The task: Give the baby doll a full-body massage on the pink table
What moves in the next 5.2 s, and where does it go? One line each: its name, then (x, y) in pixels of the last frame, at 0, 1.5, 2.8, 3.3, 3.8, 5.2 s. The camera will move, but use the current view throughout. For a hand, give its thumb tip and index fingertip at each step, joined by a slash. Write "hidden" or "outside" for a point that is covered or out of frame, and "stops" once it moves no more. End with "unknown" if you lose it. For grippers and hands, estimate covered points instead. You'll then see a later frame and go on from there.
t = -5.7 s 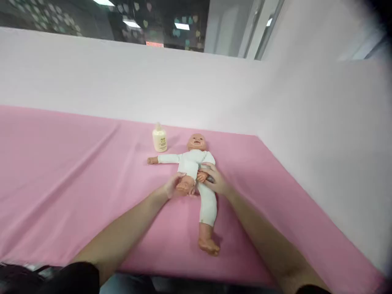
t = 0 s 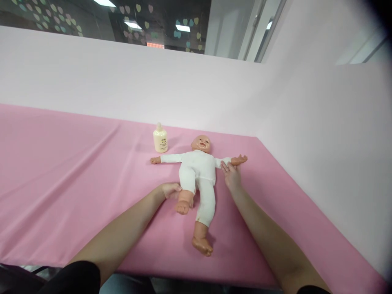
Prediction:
right hand: (227, 162)/(236, 155) (239, 161)/(231, 156) (205, 178)/(202, 164) (232, 163)/(237, 157) unknown

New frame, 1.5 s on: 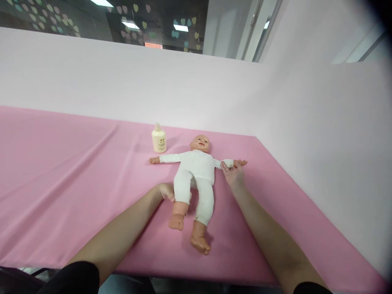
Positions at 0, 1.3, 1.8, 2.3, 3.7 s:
right hand: (237, 160)/(229, 155) (203, 178)/(200, 164) (230, 162)/(236, 157) unknown

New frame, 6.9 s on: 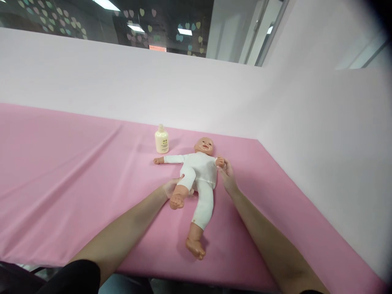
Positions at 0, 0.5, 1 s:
right hand: (218, 166)/(219, 158) (236, 162)/(234, 162) (221, 165)/(224, 155)

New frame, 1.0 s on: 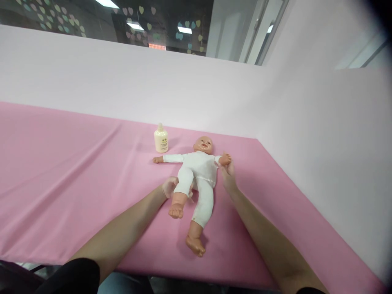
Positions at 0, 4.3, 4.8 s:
right hand: (220, 164)/(224, 154) (211, 168)/(212, 159) (222, 162)/(230, 154)

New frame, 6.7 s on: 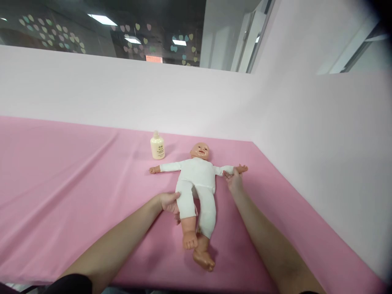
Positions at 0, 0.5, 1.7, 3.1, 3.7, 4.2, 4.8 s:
left hand: (182, 194)/(192, 217) (186, 206)/(181, 212) (219, 180)/(220, 167) (219, 180)/(220, 168) (218, 175)/(220, 167) (213, 167)/(219, 168) (218, 177)/(220, 167)
right hand: (234, 166)/(238, 164) (232, 163)/(231, 162) (209, 176)/(208, 169) (210, 176)/(209, 173) stops

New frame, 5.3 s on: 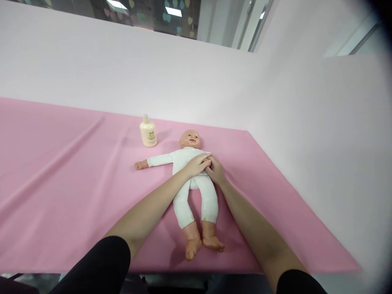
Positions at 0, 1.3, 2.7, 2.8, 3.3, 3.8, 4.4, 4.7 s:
left hand: (209, 160)/(214, 155) (209, 162)/(213, 155) (211, 166)/(212, 157) (209, 167)/(212, 157) (204, 167)/(212, 156) (204, 167)/(212, 157) (210, 163)/(212, 156) (207, 159)/(212, 156)

